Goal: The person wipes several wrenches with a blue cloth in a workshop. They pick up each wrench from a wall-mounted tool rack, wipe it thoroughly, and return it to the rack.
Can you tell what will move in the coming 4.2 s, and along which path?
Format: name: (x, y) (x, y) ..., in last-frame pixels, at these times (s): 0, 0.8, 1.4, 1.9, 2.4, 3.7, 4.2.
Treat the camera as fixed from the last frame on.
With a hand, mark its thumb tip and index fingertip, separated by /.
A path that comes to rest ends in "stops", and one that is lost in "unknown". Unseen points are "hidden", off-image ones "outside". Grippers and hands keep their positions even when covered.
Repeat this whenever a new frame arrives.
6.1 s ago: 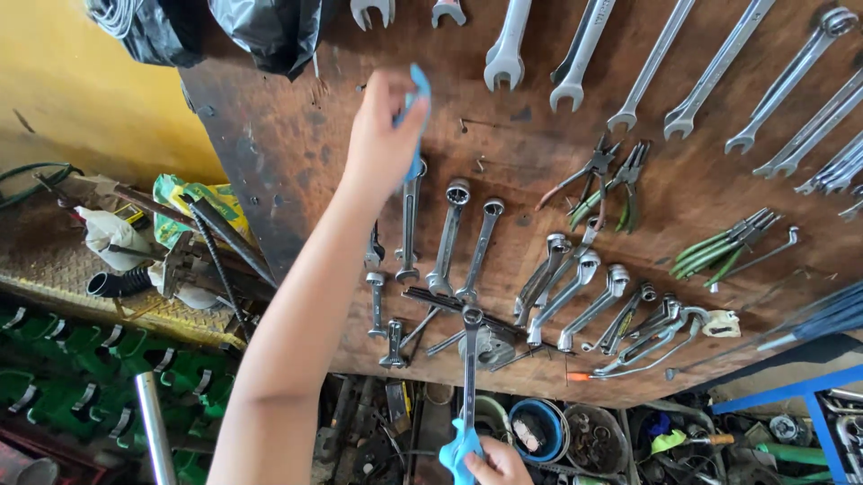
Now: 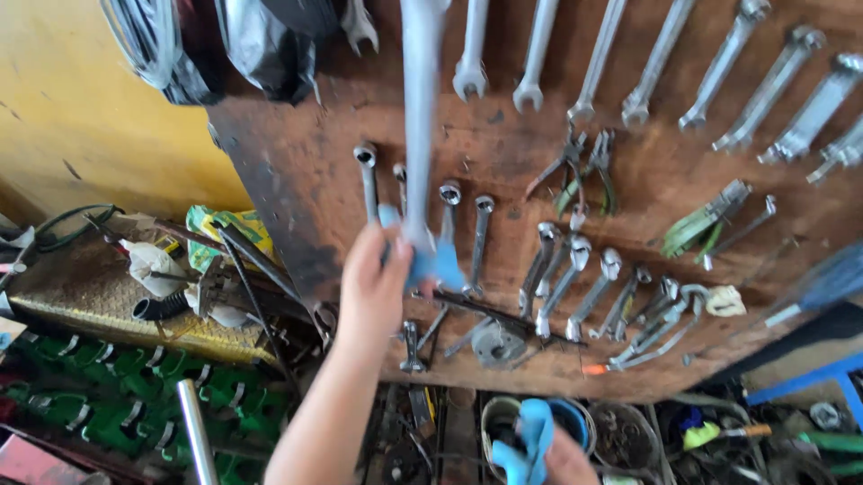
large steel combination wrench: (419, 121) (707, 427) (730, 474) outside outside outside outside
blue wiping cloth: (429, 259) (527, 453) outside outside outside outside outside
blue wiping cloth: hidden (674, 429) (710, 475) outside outside outside outside
left hand: (406, 243)/(415, 235) (528, 454)/(529, 430) outside/(628, 462) outside/(655, 473) outside outside outside

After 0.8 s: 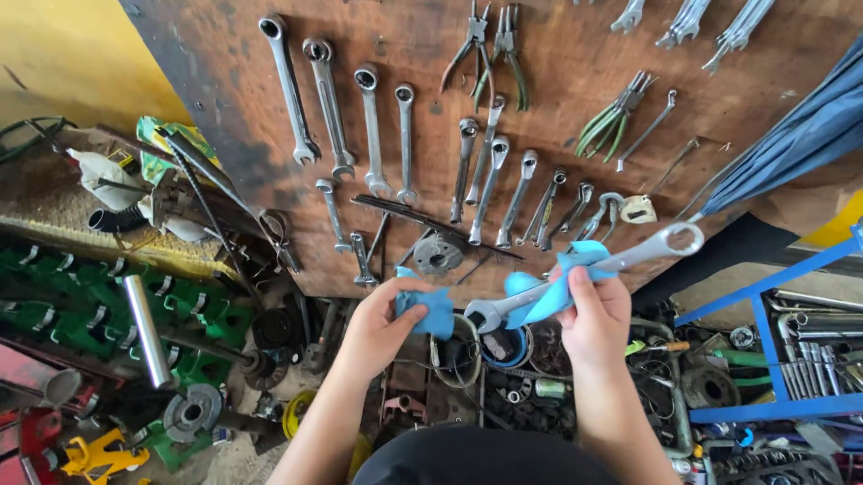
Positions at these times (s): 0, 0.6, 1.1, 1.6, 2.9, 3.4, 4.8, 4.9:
large steel combination wrench: (583, 279) (608, 328) (635, 342) (650, 358) (643, 362) (628, 362) (576, 379) (581, 383)
blue wiping cloth: (426, 309) (512, 328) (534, 335) (564, 356) (561, 361) (563, 401) (517, 400) (520, 401)
blue wiping cloth: (556, 283) (591, 330) (616, 340) (627, 357) (619, 360) (596, 367) (636, 372) (644, 371)
left hand: (427, 309)/(430, 289) (491, 331)/(509, 309) (518, 349)/(533, 319) (539, 360)/(557, 334) (564, 376)/(569, 335) (574, 404)/(571, 372) (511, 405)/(516, 387) (511, 406)/(516, 388)
right hand: (576, 273)/(563, 271) (621, 314)/(601, 315) (657, 330)/(630, 333) (673, 347)/(646, 348) (652, 354)/(624, 357) (611, 367)/(586, 368) (635, 389)/(625, 359) (641, 392)/(637, 363)

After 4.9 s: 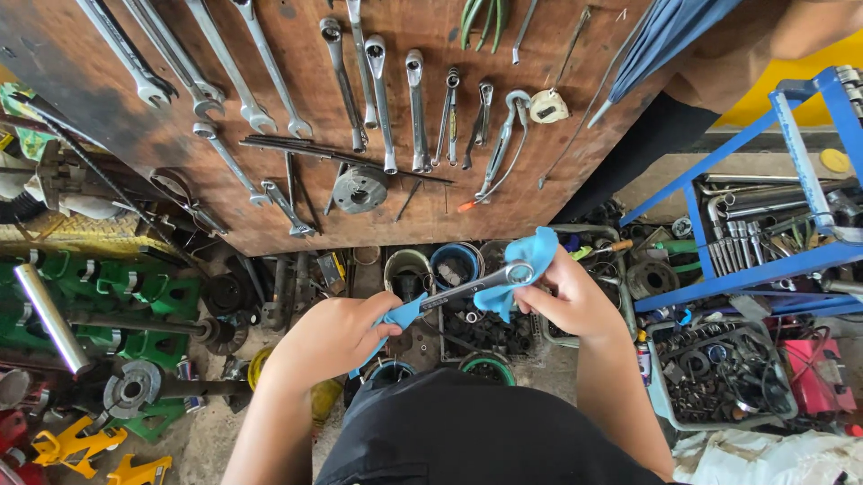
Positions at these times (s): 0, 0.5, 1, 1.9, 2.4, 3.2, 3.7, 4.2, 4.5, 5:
large steel combination wrench: (458, 291) (459, 296) (460, 298) (462, 286) (460, 280) (445, 315) (452, 310) (444, 316) (419, 324) (365, 369)
blue wiping cloth: (398, 319) (402, 322) (403, 326) (407, 316) (407, 311) (404, 331) (408, 332) (397, 342) (366, 348) (315, 380)
blue wiping cloth: (520, 269) (523, 266) (524, 280) (522, 274) (511, 264) (490, 306) (502, 290) (486, 299) (468, 322) (416, 375)
left hand: (389, 325)/(393, 307) (395, 330)/(398, 315) (396, 334)/(398, 318) (405, 323)/(404, 305) (404, 320)/(404, 300) (401, 338)/(408, 323) (414, 336)/(423, 315) (400, 351)/(412, 332) (370, 356)/(382, 334) (304, 395)/(326, 375)
right hand: (519, 289)/(514, 263) (528, 298)/(518, 265) (552, 285)/(539, 283) (554, 292)/(545, 263) (519, 262)/(531, 244) (497, 291)/(491, 296) (511, 283)/(501, 287) (491, 292)/(491, 293) (487, 296)/(474, 311) (421, 349)/(431, 364)

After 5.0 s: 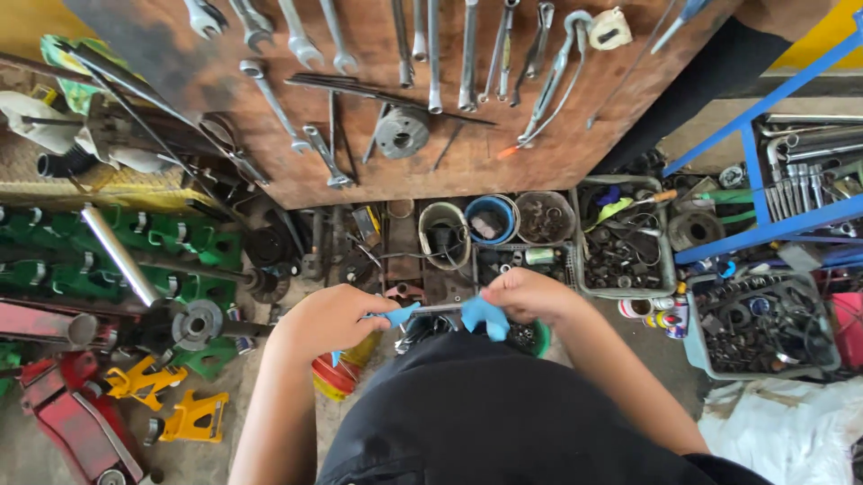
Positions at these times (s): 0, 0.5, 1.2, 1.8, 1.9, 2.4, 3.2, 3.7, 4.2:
large steel combination wrench: (438, 309) (389, 311) (383, 340) (346, 373) (356, 349) (369, 315) (361, 311) (370, 296) (368, 298)
blue wiping cloth: (395, 317) (341, 326) (340, 372) (295, 383) (306, 366) (322, 335) (319, 324) (317, 352) (332, 344)
blue wiping cloth: (484, 317) (437, 294) (426, 308) (398, 371) (406, 328) (417, 282) (400, 277) (383, 291) (413, 249)
left hand: (387, 330)/(404, 313) (336, 343)/(348, 315) (340, 382)/(349, 353) (282, 405)/(299, 386) (297, 389)/(313, 363) (322, 352)/(331, 322) (319, 349)/(328, 318) (331, 342)/(339, 328) (330, 321)/(335, 319)
right hand: (488, 292)/(499, 306) (461, 266)/(448, 287) (457, 298)/(431, 317) (402, 344)/(401, 365) (422, 321)/(411, 337) (431, 297)/(432, 278) (406, 277)/(395, 282) (371, 303)/(362, 303) (417, 254)/(406, 253)

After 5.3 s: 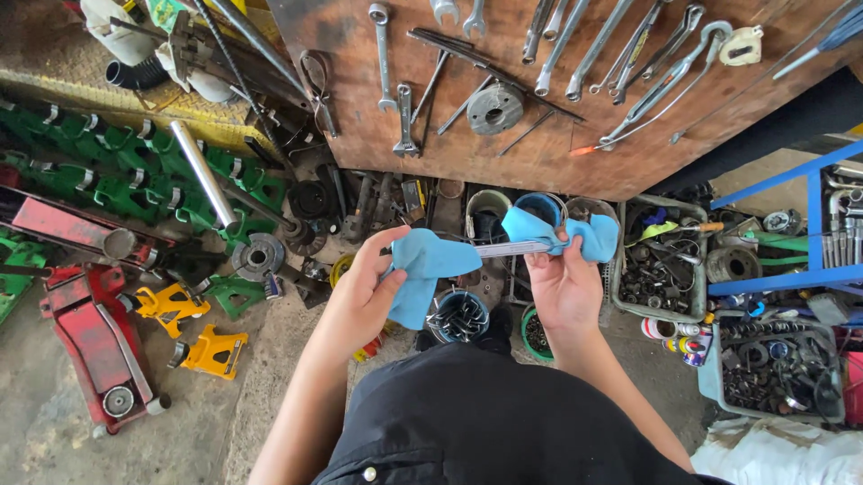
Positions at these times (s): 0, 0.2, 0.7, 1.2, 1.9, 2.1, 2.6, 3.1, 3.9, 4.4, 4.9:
large steel combination wrench: (499, 249) (500, 252) (474, 278) (475, 281) (543, 250) (573, 233) (610, 211) (640, 221) (680, 229) (675, 225) (648, 216)
blue wiping cloth: (425, 269) (427, 278) (435, 310) (429, 296) (505, 275) (535, 254) (579, 227) (614, 228) (628, 223) (630, 224) (626, 213)
blue wiping cloth: (564, 234) (564, 236) (519, 256) (521, 264) (575, 231) (605, 213) (636, 201) (654, 215) (722, 226) (715, 220) (712, 210)
left hand: (403, 274)/(405, 230) (410, 296)/(407, 232) (422, 295)/(414, 248) (413, 289)/(421, 283) (497, 263)/(471, 214) (527, 252)/(518, 205) (573, 217)/(584, 202) (596, 221)/(608, 196) (620, 226)/(599, 197) (607, 221)/(601, 212) (603, 228)/(596, 214)
right hand: (578, 238)/(571, 237) (579, 241)/(573, 241) (541, 255)/(531, 261) (538, 265)/(527, 269) (595, 230)/(587, 234) (627, 213)/(618, 220) (653, 198)/(646, 201) (672, 214)/(665, 214) (740, 229)/(727, 230) (732, 220)/(720, 224) (730, 208)/(718, 210)

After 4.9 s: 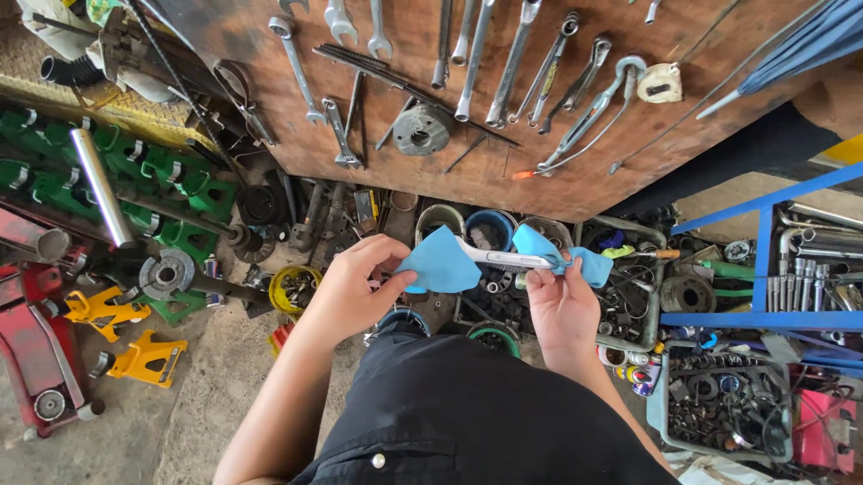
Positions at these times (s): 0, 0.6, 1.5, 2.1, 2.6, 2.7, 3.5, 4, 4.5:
large steel combination wrench: (502, 259) (380, 256) (311, 270) (363, 249) (385, 236) (389, 236) (352, 249) (322, 270) (307, 294)
blue wiping cloth: (438, 264) (304, 270) (245, 257) (303, 247) (328, 237) (334, 235) (299, 262) (274, 285) (250, 293)
blue wiping cloth: (561, 257) (444, 249) (380, 265) (425, 243) (445, 230) (446, 227) (413, 235) (385, 258) (370, 285)
left hand: (412, 278)/(407, 264) (302, 261)/(314, 253) (244, 257)/(243, 223) (305, 245)/(306, 251) (337, 249)/(335, 233) (331, 239)/(339, 234) (292, 255)/(311, 249) (263, 275)/(287, 265) (252, 294)/(250, 290)
right hand: (578, 257)/(565, 258) (461, 248)/(449, 252) (397, 267)/(385, 270) (440, 244)/(424, 248) (460, 230)/(444, 235) (460, 226)/(446, 232) (425, 233)/(414, 237) (397, 257)/(383, 263) (384, 284)/(370, 290)

